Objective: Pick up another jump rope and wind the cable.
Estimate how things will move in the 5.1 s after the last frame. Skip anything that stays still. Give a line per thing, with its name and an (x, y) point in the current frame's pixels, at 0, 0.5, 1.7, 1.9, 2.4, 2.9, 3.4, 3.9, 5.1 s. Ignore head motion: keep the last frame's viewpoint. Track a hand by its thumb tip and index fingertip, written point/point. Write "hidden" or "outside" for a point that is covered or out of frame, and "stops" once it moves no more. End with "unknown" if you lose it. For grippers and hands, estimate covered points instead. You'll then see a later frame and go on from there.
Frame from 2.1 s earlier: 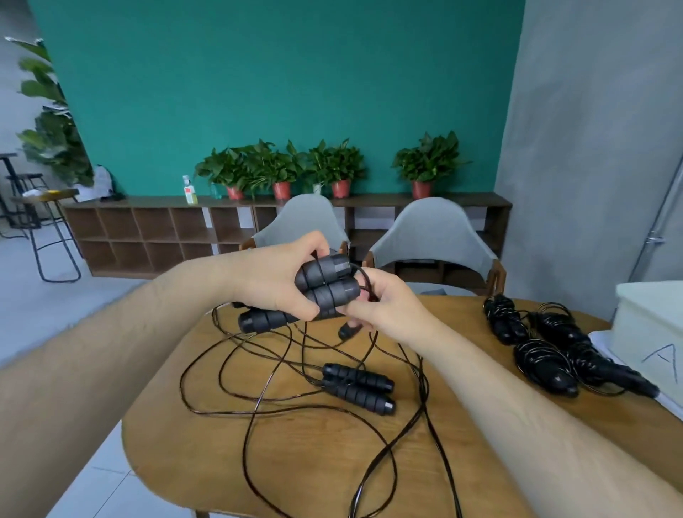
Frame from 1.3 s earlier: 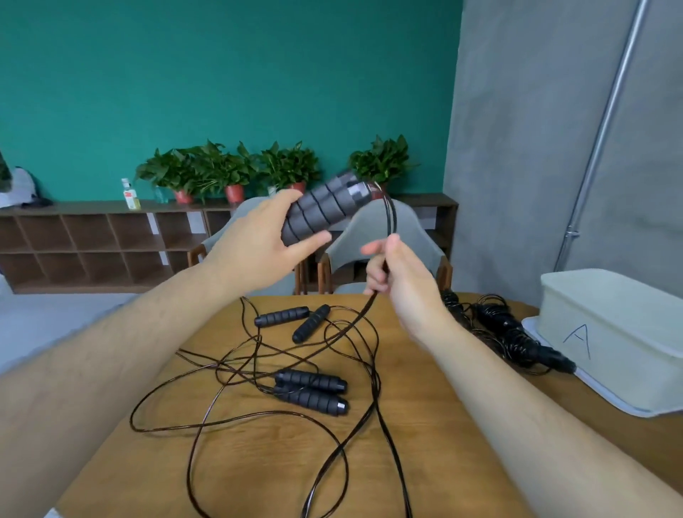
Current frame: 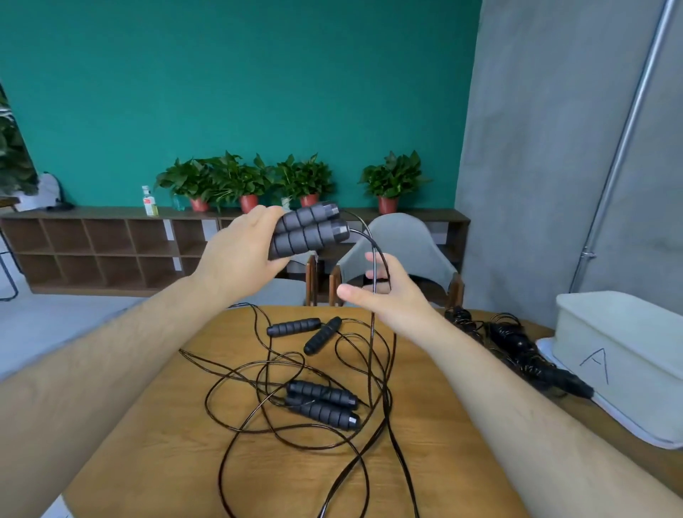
black jump rope with foam handles: (304, 232) (284, 192) (265, 140) (175, 100) (351, 214) (232, 119) (213, 116) (352, 184) (356, 251)
left hand: (288, 248)/(287, 214) (305, 212)/(274, 202) (304, 176)/(299, 174) (232, 128)/(223, 126) (373, 243)/(374, 245) (290, 155)/(280, 148) (251, 164)/(240, 149) (368, 219)/(360, 208) (359, 281)/(344, 229)
right hand: (341, 286)/(362, 251) (376, 268)/(376, 295) (389, 274)/(385, 294) (406, 285)/(402, 302) (380, 242)/(375, 260) (395, 265)/(400, 232) (440, 236)/(421, 250) (488, 245)/(533, 232) (396, 255)/(392, 246)

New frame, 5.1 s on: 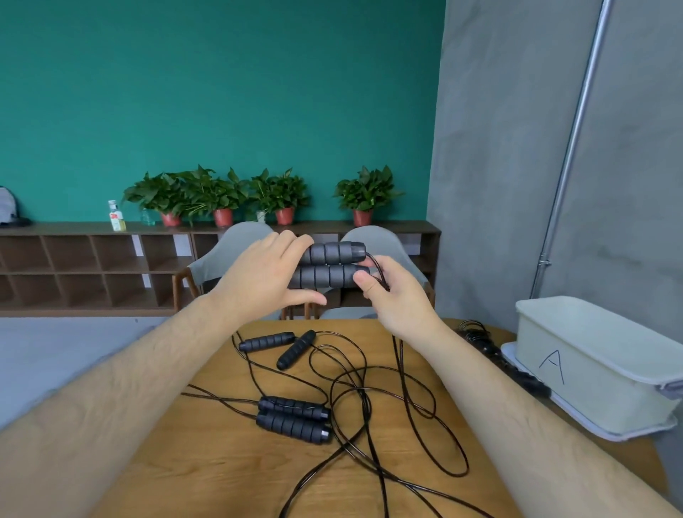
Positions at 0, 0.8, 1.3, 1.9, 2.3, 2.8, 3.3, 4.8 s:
black jump rope with foam handles: (320, 266) (311, 239) (313, 312) (319, 244) (305, 296) (333, 271) (315, 267) (277, 253)
left hand: (324, 296)/(309, 245) (312, 259)/(291, 210) (304, 327)/(321, 282) (318, 267)/(305, 219) (292, 310)/(307, 266) (324, 299)/(327, 246) (302, 289)/(293, 237) (262, 271)/(258, 236)
right hand: (358, 269)/(355, 261) (346, 273)/(343, 278) (331, 282)/(338, 290) (324, 294)/(320, 310) (319, 280)/(330, 285) (348, 281)/(338, 294) (308, 309)/(313, 325) (319, 309)/(323, 306)

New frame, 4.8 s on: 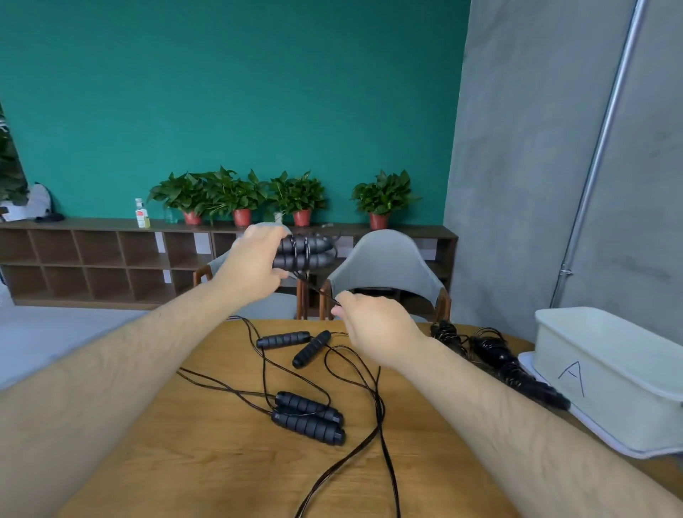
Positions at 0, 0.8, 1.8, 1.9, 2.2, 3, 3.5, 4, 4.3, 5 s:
black jump rope with foam handles: (301, 253) (327, 276) (329, 331) (339, 300) (322, 246) (324, 326) (317, 247) (305, 299) (328, 349) (334, 339)
left hand: (285, 270)/(282, 236) (314, 304)/(311, 255) (304, 350)/(323, 307) (316, 331)/(327, 289) (318, 273)/(306, 240) (301, 344)/(320, 300) (314, 272)/(298, 241) (294, 312)/(315, 288) (301, 348)/(312, 327) (296, 332)/(341, 312)
right hand: (340, 309)/(343, 307) (373, 283)/(370, 292) (361, 262)/(372, 271) (369, 264)/(378, 282) (337, 286)/(343, 309) (342, 271)/(360, 280) (350, 323)/(349, 322) (309, 301)/(310, 303) (318, 307)/(335, 297) (338, 303)/(348, 285)

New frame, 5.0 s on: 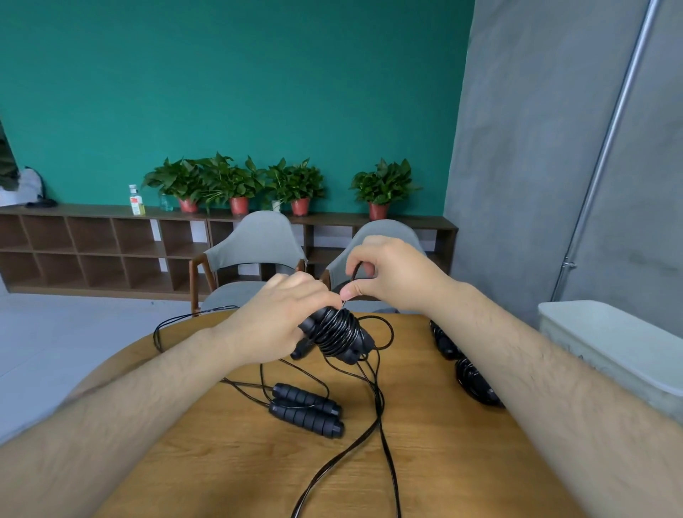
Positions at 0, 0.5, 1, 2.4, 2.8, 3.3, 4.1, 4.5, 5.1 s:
black jump rope with foam handles: (334, 331) (336, 328) (328, 330) (291, 224) (296, 232) (295, 246) (297, 255) (301, 256) (309, 264)
left hand: (294, 324)/(342, 303) (299, 327)/(332, 306) (297, 311)/(311, 310) (325, 255)/(307, 228) (313, 245)/(327, 233) (289, 271)/(316, 249) (285, 221)/(339, 240) (290, 224)/(336, 241) (304, 237)/(344, 246)
right hand: (339, 294)/(349, 276) (337, 270)/(340, 261) (326, 296)/(323, 269) (331, 229)/(325, 241) (324, 233)/(322, 228) (294, 288)/(298, 266) (318, 272)/(317, 261) (329, 267)/(339, 285) (337, 262)/(344, 281)

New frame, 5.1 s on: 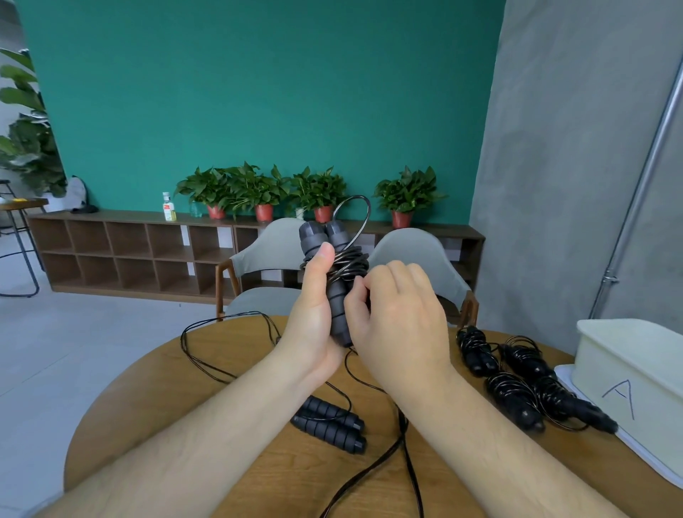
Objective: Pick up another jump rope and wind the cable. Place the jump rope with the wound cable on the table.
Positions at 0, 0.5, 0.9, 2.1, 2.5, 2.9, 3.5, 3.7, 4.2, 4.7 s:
black jump rope with foam handles: (337, 276) (352, 280) (344, 273) (336, 316) (351, 339) (390, 339) (460, 370) (460, 373) (466, 387) (465, 384)
left hand: (333, 248)/(373, 258) (359, 255)/(388, 269) (334, 241)/(375, 259) (334, 295)/(363, 304) (332, 309)/(374, 323) (373, 324)/(400, 329) (466, 385)/(442, 356) (470, 385)/(443, 365) (466, 402)/(451, 375) (464, 395)/(452, 376)
right hand: (366, 274)/(373, 294) (379, 287)/(385, 304) (362, 283)/(357, 285) (355, 336)/(347, 322) (372, 359)/(375, 339) (381, 372)/(409, 327) (475, 390)/(474, 368) (478, 387)/(482, 369) (478, 404)/(485, 384) (476, 406)/(474, 387)

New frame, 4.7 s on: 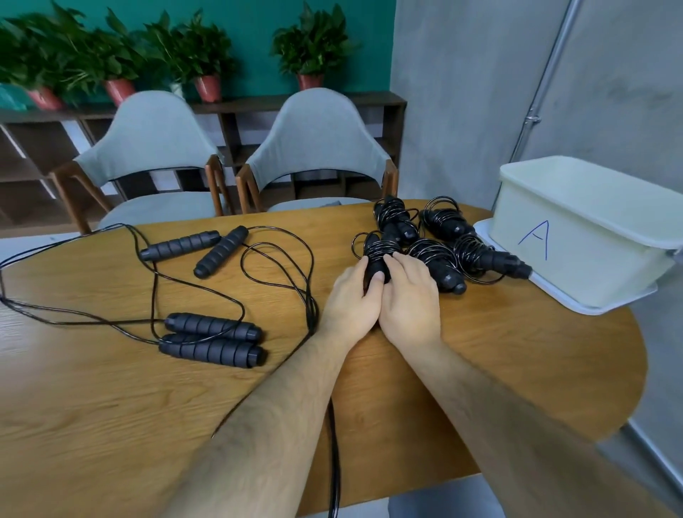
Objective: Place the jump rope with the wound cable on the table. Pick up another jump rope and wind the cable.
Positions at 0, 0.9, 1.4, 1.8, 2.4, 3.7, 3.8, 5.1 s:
black jump rope with foam handles: (212, 341) (212, 341) (194, 342) (164, 365) (118, 383) (129, 300) (149, 287) (198, 323)
left hand: (377, 271)/(365, 253) (306, 293)/(313, 282) (187, 364)/(186, 337) (180, 353)/(167, 316) (160, 400)/(111, 360) (161, 346)/(145, 278) (181, 333)/(156, 275) (214, 324)/(248, 301)
right hand: (390, 280)/(388, 260) (388, 290)/(379, 262) (211, 363)/(241, 321) (159, 391)/(183, 319) (175, 362)/(176, 332) (183, 324)/(185, 334) (199, 316)/(206, 335) (266, 317)/(255, 276)

